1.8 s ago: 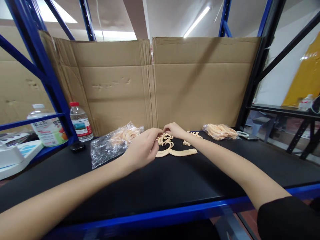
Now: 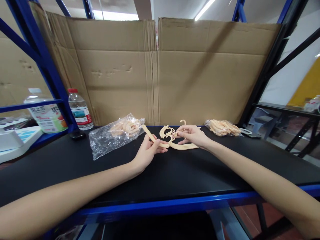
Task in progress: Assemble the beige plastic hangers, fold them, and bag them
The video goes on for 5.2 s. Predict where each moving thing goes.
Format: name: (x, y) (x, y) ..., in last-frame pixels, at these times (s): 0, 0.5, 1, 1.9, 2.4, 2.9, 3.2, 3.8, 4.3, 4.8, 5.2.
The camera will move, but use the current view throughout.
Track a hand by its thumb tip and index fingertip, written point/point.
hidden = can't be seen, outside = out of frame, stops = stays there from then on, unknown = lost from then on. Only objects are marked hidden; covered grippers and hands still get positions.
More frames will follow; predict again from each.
beige curved hanger arm: (153, 138) (154, 140) (153, 145) (158, 147) (154, 140) (152, 141) (152, 140) (153, 140) (150, 145) stops
beige plastic hanger hook: (182, 125) (175, 139) (176, 143) (174, 149) (172, 145) (169, 140) (165, 138) (172, 139) (171, 140) (172, 143) (170, 145)
beige curved hanger arm: hidden hidden hidden hidden hidden hidden (188, 130) (185, 124) (176, 129) (179, 137) (182, 139)
left hand: (163, 138)/(157, 139) (169, 150)/(159, 142) (171, 154)/(164, 150) (172, 158)/(168, 153) (171, 152)/(166, 150) (168, 148)/(163, 146) (168, 149)/(163, 146) (168, 151)/(165, 149) (170, 153)/(166, 150) (170, 154)/(168, 152) (170, 156)/(167, 154)
right hand: (176, 133)/(176, 134) (172, 143)/(170, 143) (173, 151)/(172, 152) (174, 154)/(172, 156) (171, 152)/(167, 150) (188, 133)/(186, 132) (186, 137)/(182, 138) (187, 124)/(186, 125) (181, 141)/(183, 135) (175, 151)/(174, 146) (174, 154)/(173, 148)

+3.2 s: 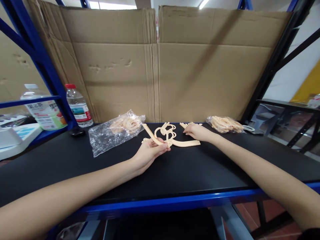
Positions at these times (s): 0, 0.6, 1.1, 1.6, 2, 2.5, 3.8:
beige curved hanger arm: (153, 137) (155, 137) (151, 142) (150, 142) (151, 142) (151, 144) (158, 140)
beige plastic hanger hook: (166, 135) (174, 136) (173, 137) (174, 139) (172, 142) (171, 142) (173, 134)
beige curved hanger arm: (189, 127) (187, 120) (178, 125) (182, 134) (184, 135) (184, 135) (187, 138)
left hand: (169, 145)/(164, 142) (170, 147)/(167, 145) (171, 150)/(168, 147) (172, 150)/(169, 148) (171, 153)/(169, 151) (171, 156)/(169, 152) (155, 137)/(150, 135)
right hand: (187, 133)/(183, 134) (189, 120)/(188, 121) (182, 137)/(185, 131) (177, 148)/(176, 143) (175, 151)/(174, 145) (174, 152)/(174, 147) (190, 139)/(190, 135)

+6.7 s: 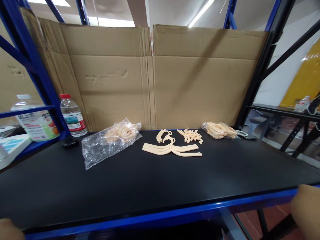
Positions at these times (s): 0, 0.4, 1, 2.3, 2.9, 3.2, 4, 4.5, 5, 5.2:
beige curved hanger arm: hidden hidden hidden (158, 134) (149, 140) (151, 147) (153, 152) (154, 156) (155, 152) (153, 150)
beige plastic hanger hook: hidden hidden hidden (177, 129) (173, 135) (178, 133) (178, 140) (175, 145) stops

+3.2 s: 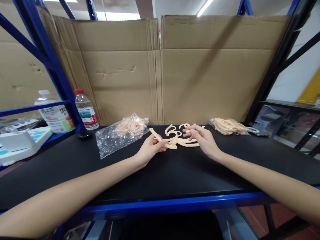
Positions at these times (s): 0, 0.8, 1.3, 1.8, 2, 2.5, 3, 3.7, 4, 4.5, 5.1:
beige curved hanger arm: (160, 140) (162, 144) (163, 149) (163, 144) (162, 143) (155, 142) stops
beige plastic hanger hook: (186, 127) (186, 134) (183, 138) (183, 140) (181, 140) (174, 139) stops
left hand: (168, 141)/(163, 140) (171, 148)/(167, 146) (172, 152)/(168, 152) (172, 147)/(167, 144) (178, 154)/(173, 150) (173, 149)/(168, 147) stops
right hand: (188, 133)/(184, 130) (182, 144)/(182, 145) (179, 147)/(183, 150) (177, 150)/(180, 151) (175, 152)/(174, 151) (194, 133)/(190, 134) (191, 135)/(190, 137) (192, 133)/(190, 135) (194, 127)/(192, 129) (194, 123)/(195, 123) (198, 119)/(204, 120)

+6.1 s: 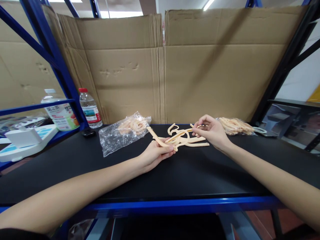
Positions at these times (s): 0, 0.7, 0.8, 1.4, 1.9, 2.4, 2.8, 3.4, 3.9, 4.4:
beige curved hanger arm: (158, 141) (157, 138) (156, 138) (160, 142) (159, 143) (158, 142) (157, 138) (165, 148) (166, 147) (167, 145)
beige plastic hanger hook: (178, 139) (178, 137) (178, 137) (179, 139) (179, 141) (178, 140) (168, 128) (179, 137) stops
beige curved hanger arm: (182, 134) (184, 137) (183, 133) (187, 132) (186, 135) (186, 137) (194, 137) (196, 149) (193, 147) (195, 145)
left hand: (175, 149)/(173, 139) (172, 146)/(170, 136) (171, 145)/(169, 136) (178, 151)/(176, 147) (179, 155)/(177, 151) (179, 151)/(176, 149) (174, 143)/(170, 142) (163, 149)/(161, 146) (161, 147)/(160, 147) (162, 141)/(162, 139)
right hand: (192, 129)/(200, 126) (189, 143)/(189, 142) (189, 139)/(191, 139) (182, 147)/(180, 142) (180, 152)/(179, 148) (177, 153)/(178, 149) (192, 141)/(193, 138) (200, 149)/(198, 149) (199, 146)/(197, 148) (196, 136)/(194, 137)

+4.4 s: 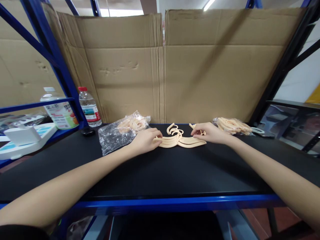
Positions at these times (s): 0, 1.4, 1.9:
beige curved hanger arm: (170, 127) (165, 127) (164, 141)
beige plastic hanger hook: hidden (186, 120) (182, 139)
left hand: (160, 140)/(161, 139) (166, 129)/(169, 132) (172, 143)/(167, 141)
right hand: (194, 135)/(193, 137) (189, 119)/(188, 118) (184, 137)/(182, 137)

